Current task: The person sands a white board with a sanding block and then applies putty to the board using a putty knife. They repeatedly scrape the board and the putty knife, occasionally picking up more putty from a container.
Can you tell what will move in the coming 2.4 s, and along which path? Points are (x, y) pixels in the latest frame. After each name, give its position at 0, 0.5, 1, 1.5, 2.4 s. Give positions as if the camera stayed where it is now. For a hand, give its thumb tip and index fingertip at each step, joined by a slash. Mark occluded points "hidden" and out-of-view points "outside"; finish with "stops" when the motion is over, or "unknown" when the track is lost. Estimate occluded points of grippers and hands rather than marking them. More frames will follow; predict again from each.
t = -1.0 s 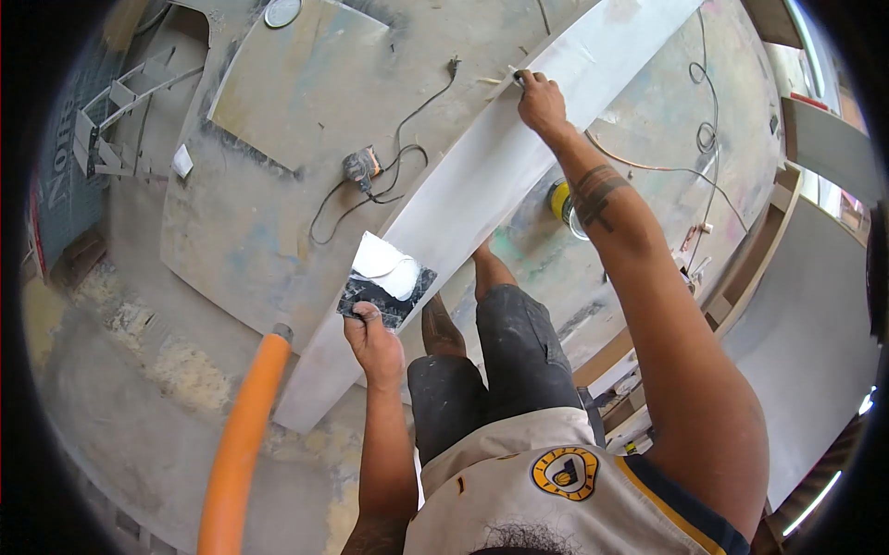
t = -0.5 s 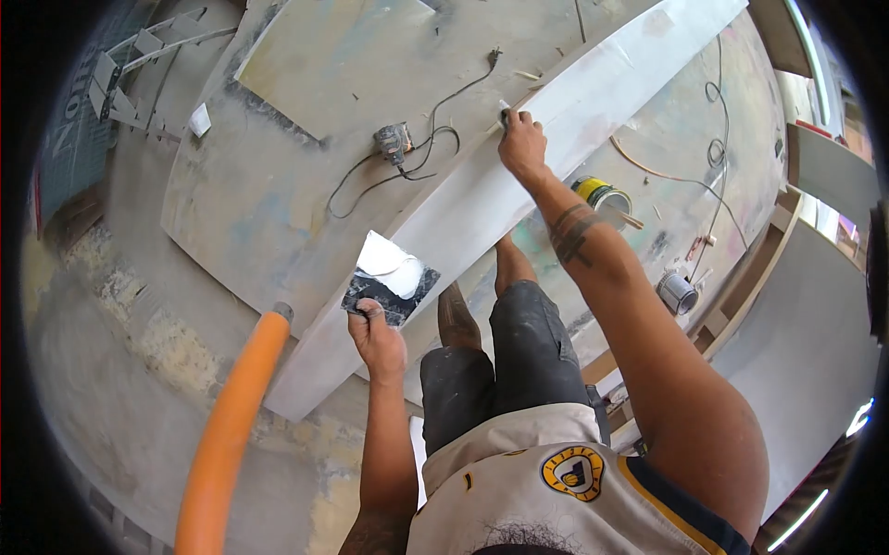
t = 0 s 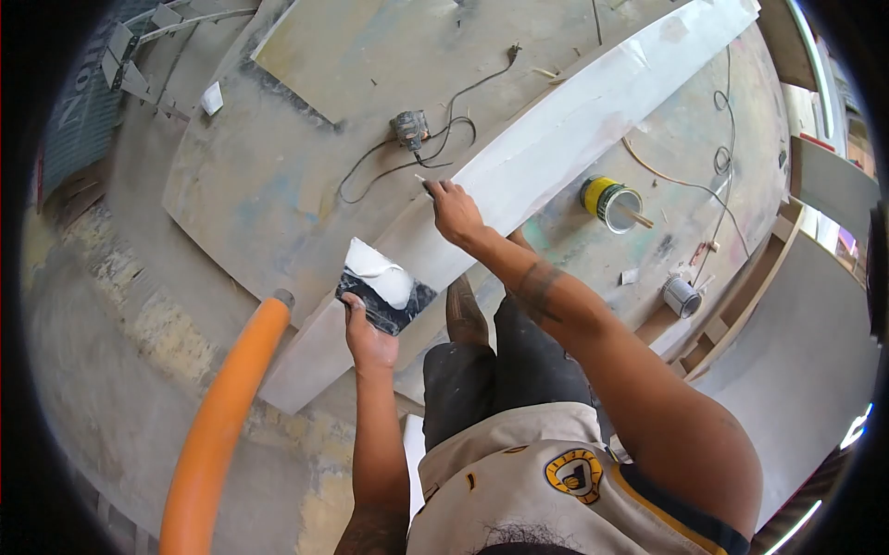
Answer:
wide dark scraper loaded with white putty: (383, 287) (485, 240) (560, 191) (563, 198) (399, 320)
small putty knife: (426, 185) (539, 209) (660, 48) (625, 69) (508, 149)
left hand: (351, 294)/(358, 275) (466, 216)/(480, 203) (536, 172)/(560, 164) (533, 175)/(561, 167) (368, 306)/(388, 288)
right hand: (438, 208)/(429, 188) (555, 247)/(531, 224) (666, 61)/(661, 48) (633, 83)/(628, 75) (518, 165)/(514, 151)

